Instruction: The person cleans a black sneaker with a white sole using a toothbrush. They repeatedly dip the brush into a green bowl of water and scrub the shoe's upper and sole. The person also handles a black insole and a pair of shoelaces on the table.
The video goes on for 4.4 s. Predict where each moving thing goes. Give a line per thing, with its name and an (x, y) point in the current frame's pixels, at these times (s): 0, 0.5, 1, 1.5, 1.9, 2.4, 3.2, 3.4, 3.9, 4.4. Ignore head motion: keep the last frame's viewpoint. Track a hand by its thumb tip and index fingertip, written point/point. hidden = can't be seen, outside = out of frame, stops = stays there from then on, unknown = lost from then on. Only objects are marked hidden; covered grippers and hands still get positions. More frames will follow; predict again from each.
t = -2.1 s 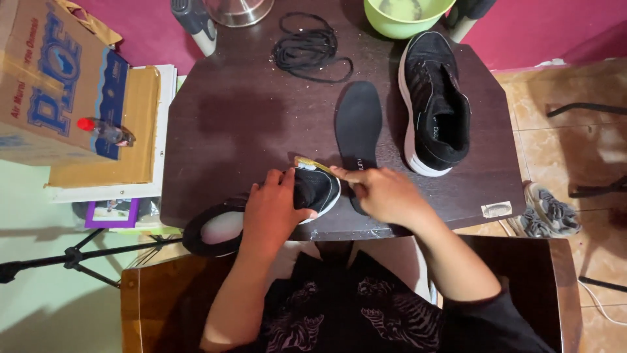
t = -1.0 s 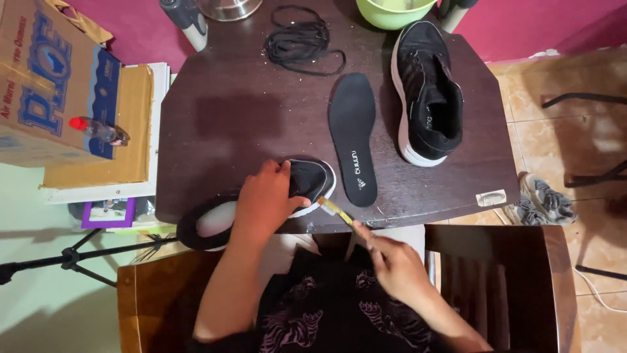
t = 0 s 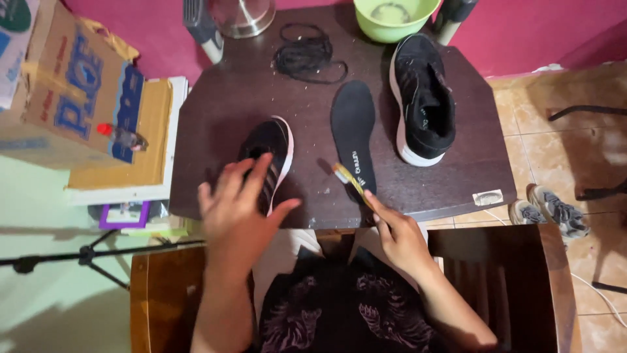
black sneaker with white sole: (263, 172) (261, 185) (271, 190) (270, 196) (272, 191) (290, 180) (288, 178) (290, 179) (292, 181) (293, 183)
yellow toothbrush: (357, 186) (295, 168) (314, 162) (318, 161) (301, 175) (425, 3) outside outside outside outside
left hand: (298, 204)/(270, 156) (265, 227)/(228, 183) (267, 239)/(252, 203) (276, 246)/(264, 217) (275, 237)/(265, 210) (291, 227)/(254, 219) (277, 220)/(257, 211) (280, 223)/(259, 213) (286, 230)/(265, 218) (291, 234)/(268, 220)
right hand: (379, 220)/(364, 196) (329, 203)/(304, 173) (349, 195)/(323, 163) (352, 194)/(331, 165) (342, 202)/(312, 178) (427, 25)/(431, 2) (459, 20)/outside (455, 18)/outside (449, 31)/outside (456, 10)/outside

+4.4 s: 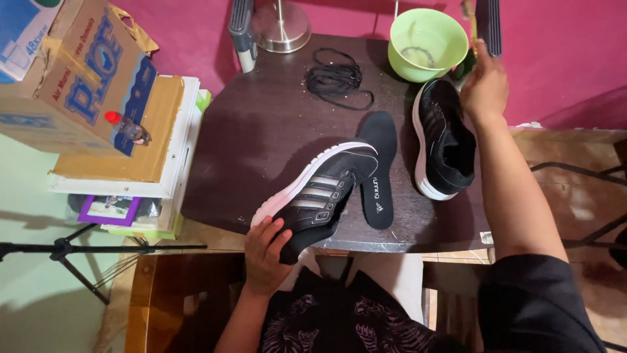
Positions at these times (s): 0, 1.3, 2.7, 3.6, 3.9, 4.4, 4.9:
yellow toothbrush: (473, 29) (328, 213) (338, 221) (359, 190) (348, 203) (345, 213) (340, 224)
left hand: (307, 250)/(289, 234) (286, 246)/(285, 245) (287, 242)/(276, 237) (286, 237)/(274, 231) (294, 243)/(279, 237) (290, 250)/(285, 243) (304, 269)/(288, 251)
right hand: (482, 65)/(479, 40) (368, 255)/(348, 234) (373, 244)/(355, 232) (384, 218)/(369, 204) (377, 231)/(358, 215) (380, 243)/(359, 223) (382, 260)/(377, 264)

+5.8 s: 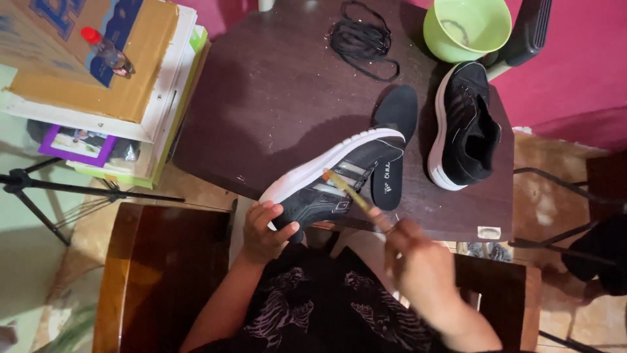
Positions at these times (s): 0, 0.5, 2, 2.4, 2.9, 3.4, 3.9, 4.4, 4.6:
yellow toothbrush: (355, 195) (358, 207) (320, 225) (342, 212) (320, 239) (319, 237) (361, 207) (349, 209) (359, 199)
right hand: (402, 242)/(377, 226) (392, 246)/(378, 229) (359, 258)/(341, 233) (375, 254)/(359, 242) (362, 279)/(337, 247) (363, 274)/(338, 247) (385, 241)/(374, 245) (373, 244)/(359, 232) (375, 239)/(364, 227)

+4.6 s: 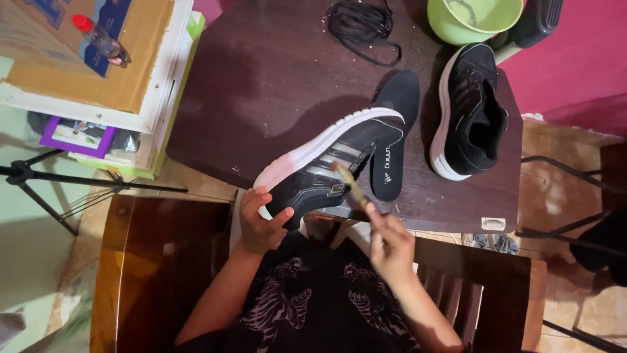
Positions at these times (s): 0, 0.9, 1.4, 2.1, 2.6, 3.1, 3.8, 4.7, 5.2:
black sneaker with white sole: (327, 164) (328, 166) (323, 162) (330, 132) (338, 135) (337, 143) (318, 151) stops
yellow toothbrush: (357, 190) (360, 172) (412, 140) (523, 13) (504, 1) (521, 7) (533, 1) (353, 171) (334, 180)
black insole: (394, 140) (394, 140) (394, 140) (394, 140) (406, 129) (401, 129) stops
left hand: (286, 227)/(293, 212) (288, 226)/(296, 213) (290, 216)/(291, 206) (371, 205)/(356, 174) (334, 179)/(353, 143) (358, 144)/(350, 128) (354, 132)/(343, 135) (354, 122)/(347, 124) (347, 121)/(339, 131)
right hand: (373, 231)/(361, 219) (384, 209)/(366, 193) (426, 184)/(417, 172) (537, 44)/(525, 16) (517, 34)/(508, 5) (531, 43)/(519, 14) (533, 38)/(532, 11) (372, 218)/(365, 193) (348, 228)/(349, 197)

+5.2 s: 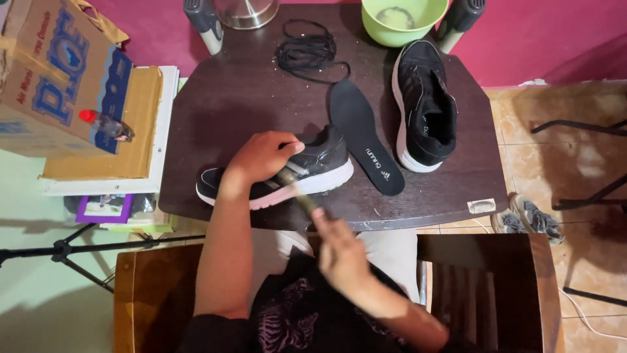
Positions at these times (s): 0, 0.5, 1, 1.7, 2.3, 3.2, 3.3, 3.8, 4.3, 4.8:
black sneaker with white sole: (279, 175) (287, 191) (285, 197) (281, 187) (285, 194) (288, 192) (288, 191) (288, 194) (283, 196) (283, 196)
yellow toothbrush: (305, 200) (334, 188) (335, 198) (301, 242) (322, 187) (313, 208) (340, 170) (310, 193) (297, 209) (305, 218)
left hand: (299, 145)/(298, 155) (300, 155)/(280, 169) (303, 161)/(274, 170) (293, 147)/(262, 159) (301, 156)/(293, 167) (287, 154)/(289, 163) (286, 155)/(288, 163) (286, 159)/(287, 164) (280, 150)/(285, 164) (290, 152)/(286, 166)
right hand: (330, 241)/(318, 213) (357, 228)/(350, 204) (365, 238)/(351, 212) (334, 261)/(312, 248) (351, 226)/(334, 213) (348, 233)/(330, 219) (365, 205)/(354, 188) (343, 224)/(325, 208) (333, 234)/(312, 220) (327, 244)/(313, 227)

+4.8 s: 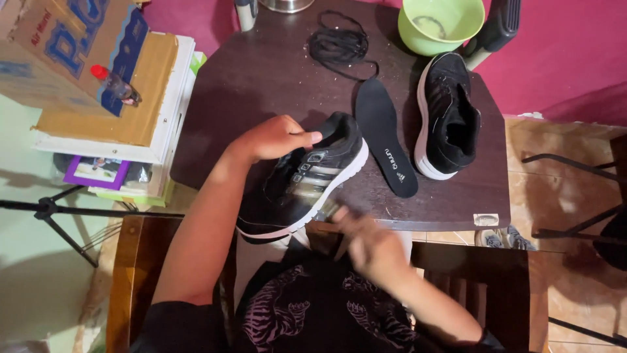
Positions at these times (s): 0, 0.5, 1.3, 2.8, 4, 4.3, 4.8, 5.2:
black sneaker with white sole: (304, 180) (300, 176) (294, 169) (303, 180) (306, 185) (288, 177) (286, 173) (284, 171)
yellow toothbrush: (324, 205) (364, 162) (340, 177) (365, 155) (396, 158) (356, 188) (362, 180) (364, 179)
left hand: (320, 138)/(309, 151) (315, 166)/(309, 144) (310, 158)/(304, 136) (312, 166)/(310, 152) (313, 174)/(309, 162) (304, 154)/(303, 148) (303, 150)/(302, 140) (303, 148)/(302, 138)
right hand: (343, 233)/(331, 215) (375, 206)/(371, 182) (358, 211)/(347, 195) (381, 196)/(374, 176) (413, 198)/(405, 177) (386, 216)/(375, 204) (389, 210)/(375, 200) (382, 213)/(369, 203)

